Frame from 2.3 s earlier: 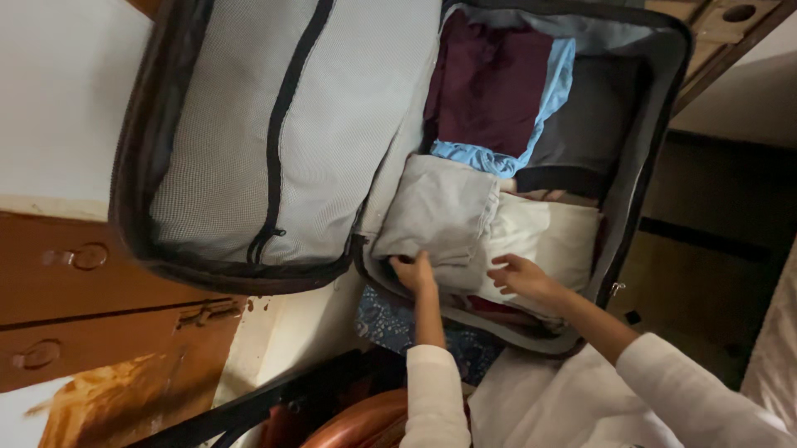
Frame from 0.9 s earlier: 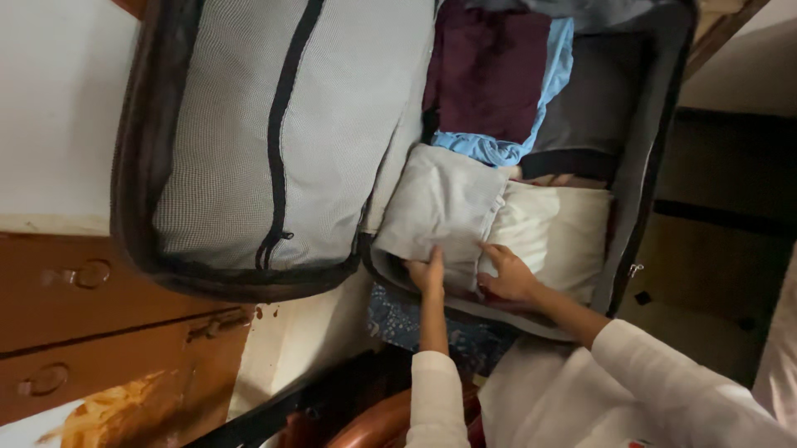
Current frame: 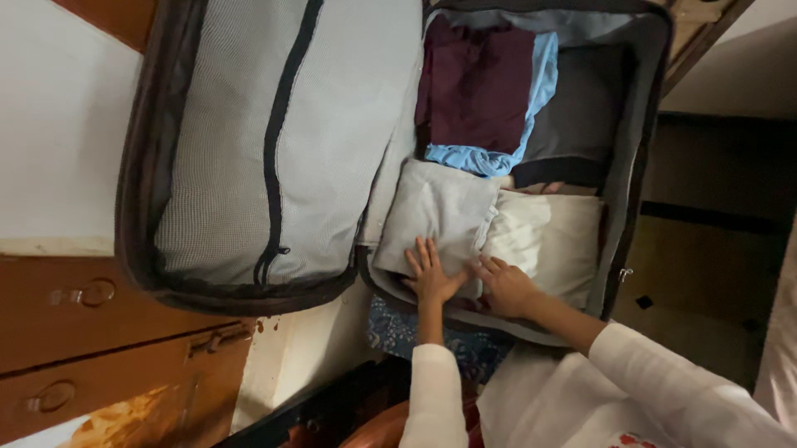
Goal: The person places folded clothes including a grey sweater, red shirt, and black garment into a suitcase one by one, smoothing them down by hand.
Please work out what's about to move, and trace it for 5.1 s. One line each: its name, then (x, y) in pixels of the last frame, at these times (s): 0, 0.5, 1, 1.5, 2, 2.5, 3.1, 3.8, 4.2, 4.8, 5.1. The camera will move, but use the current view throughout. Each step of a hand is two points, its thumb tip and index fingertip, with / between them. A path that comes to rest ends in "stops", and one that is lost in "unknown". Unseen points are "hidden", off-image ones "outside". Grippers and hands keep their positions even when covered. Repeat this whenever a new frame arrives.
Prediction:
left hand: (470, 274)/(428, 238) (494, 276)/(449, 232) (497, 276)/(461, 237) (515, 229)/(513, 231) (616, 207)/(601, 191) outside outside outside outside outside outside
right hand: (483, 302)/(472, 260) (516, 294)/(495, 252) (529, 298)/(503, 263) (533, 284)/(520, 246) (581, 258)/(597, 209) outside outside outside outside outside outside

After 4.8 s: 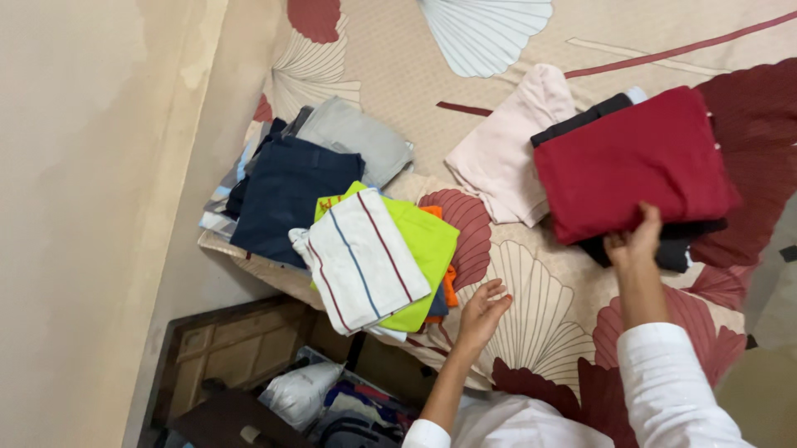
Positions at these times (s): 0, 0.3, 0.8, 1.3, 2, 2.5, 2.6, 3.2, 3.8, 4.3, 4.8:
red shirt: (633, 164) (631, 149) (597, 163) (360, 372) outside outside outside outside outside outside outside
left hand: (510, 296)/(503, 278) (507, 293)/(505, 277) (470, 305)/(477, 289) (378, 360)/(391, 323) outside outside outside outside outside outside outside
right hand: (642, 199)/(632, 205) (647, 158)/(636, 155) (608, 161)/(624, 147) (431, 415)/(393, 396) outside outside outside/(284, 443) outside outside outside outside

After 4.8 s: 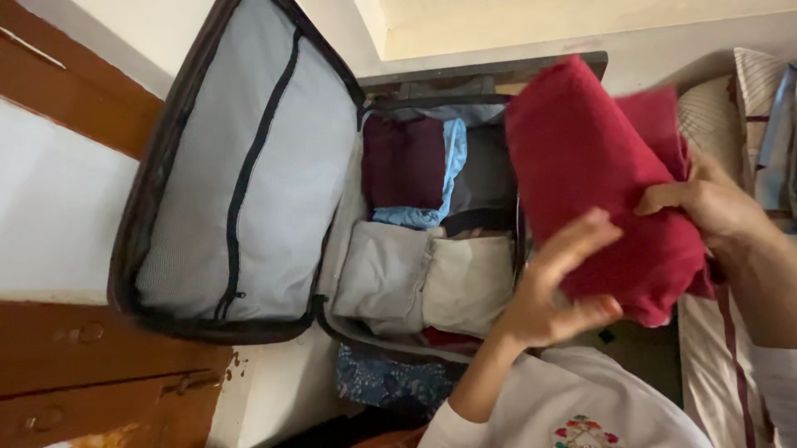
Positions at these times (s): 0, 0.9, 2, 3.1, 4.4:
red shirt: (604, 193) (544, 205) (545, 214) (490, 180) (474, 193)
left hand: (618, 312)/(607, 236) (504, 249)/(513, 224) (525, 263)/(515, 207) (420, 222)/(431, 192) (416, 198)/(437, 169)
right hand: (643, 204)/(626, 168) (531, 261)/(520, 229) (562, 225)/(555, 216) (567, 298)/(565, 244) (551, 197)/(556, 173)

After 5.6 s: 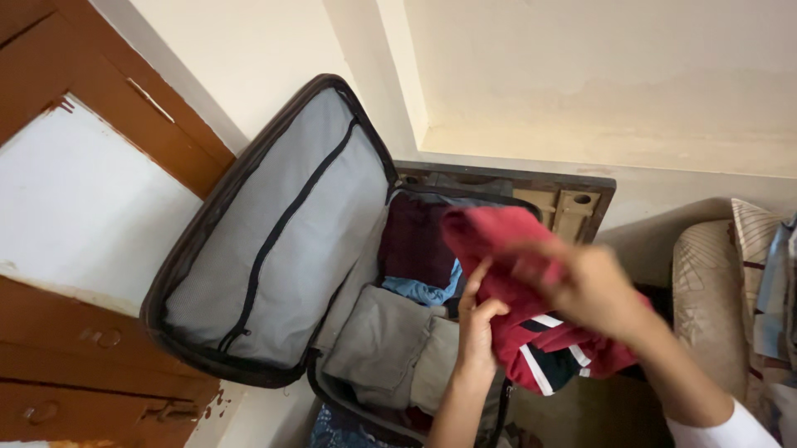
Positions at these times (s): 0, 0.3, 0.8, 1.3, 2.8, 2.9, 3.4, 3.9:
red shirt: (542, 299) (540, 299) (509, 279) (557, 253) (513, 298) (522, 303) (525, 313) (526, 297)
left hand: (502, 308)/(494, 254) (483, 290)/(484, 260) (489, 277)/(484, 255) (566, 299)/(568, 291) (488, 280)/(514, 257) (494, 284)/(521, 262) (497, 284)/(527, 260) (500, 284)/(532, 256)
right hand: (536, 271)/(521, 232) (533, 324)/(499, 282) (519, 348)/(494, 296) (573, 267)/(557, 270) (565, 227)/(553, 218) (542, 191)/(537, 184) (518, 180)/(523, 182) (561, 249)/(584, 209)

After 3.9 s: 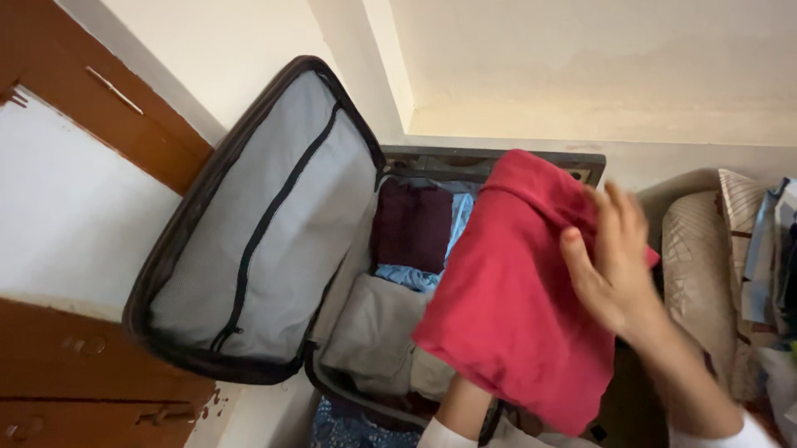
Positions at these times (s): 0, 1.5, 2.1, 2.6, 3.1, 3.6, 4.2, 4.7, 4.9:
red shirt: (526, 289) (710, 409) outside outside outside outside outside outside outside
left hand: (497, 278)/(529, 244) (730, 273)/(683, 217) outside outside outside outside outside outside outside
right hand: (560, 238)/(581, 195) (786, 320)/(723, 293) outside outside outside outside outside outside outside

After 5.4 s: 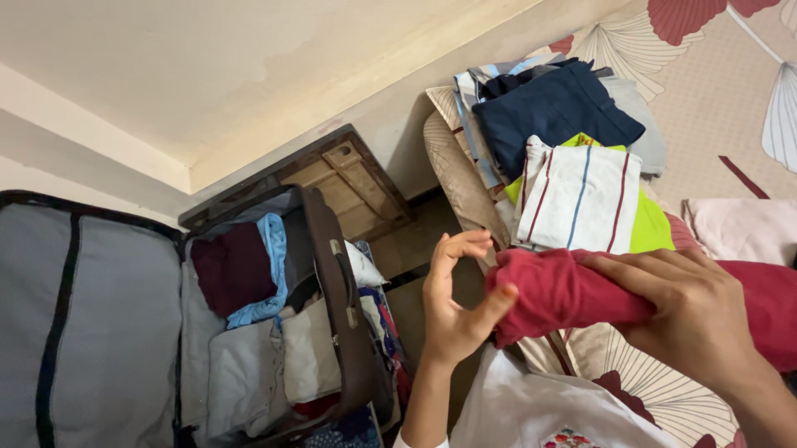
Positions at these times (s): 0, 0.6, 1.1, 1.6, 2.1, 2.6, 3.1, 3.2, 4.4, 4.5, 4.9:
red shirt: (641, 296) (635, 300) (635, 288) (641, 269) (646, 267) (641, 263) (649, 268) (651, 267) (516, 276) (522, 274) (543, 269)
left hand: (516, 285)/(483, 251) (527, 333)/(508, 291) (518, 335)/(493, 311) (511, 297)/(492, 291) (506, 284)/(500, 291) (543, 324)/(504, 254) (555, 331)/(523, 262) (552, 331)/(519, 257) (468, 244)/(456, 231) (470, 243)/(465, 232) (476, 234)/(496, 232)
right hand: (611, 309)/(586, 256) (617, 324)/(593, 266) (633, 327)/(594, 267) (625, 310)/(592, 260) (624, 298)/(590, 252) (636, 292)/(609, 243) (646, 307)/(615, 246) (647, 307)/(617, 246) (573, 365)/(577, 257) (555, 373)/(567, 260) (553, 302)/(597, 245)

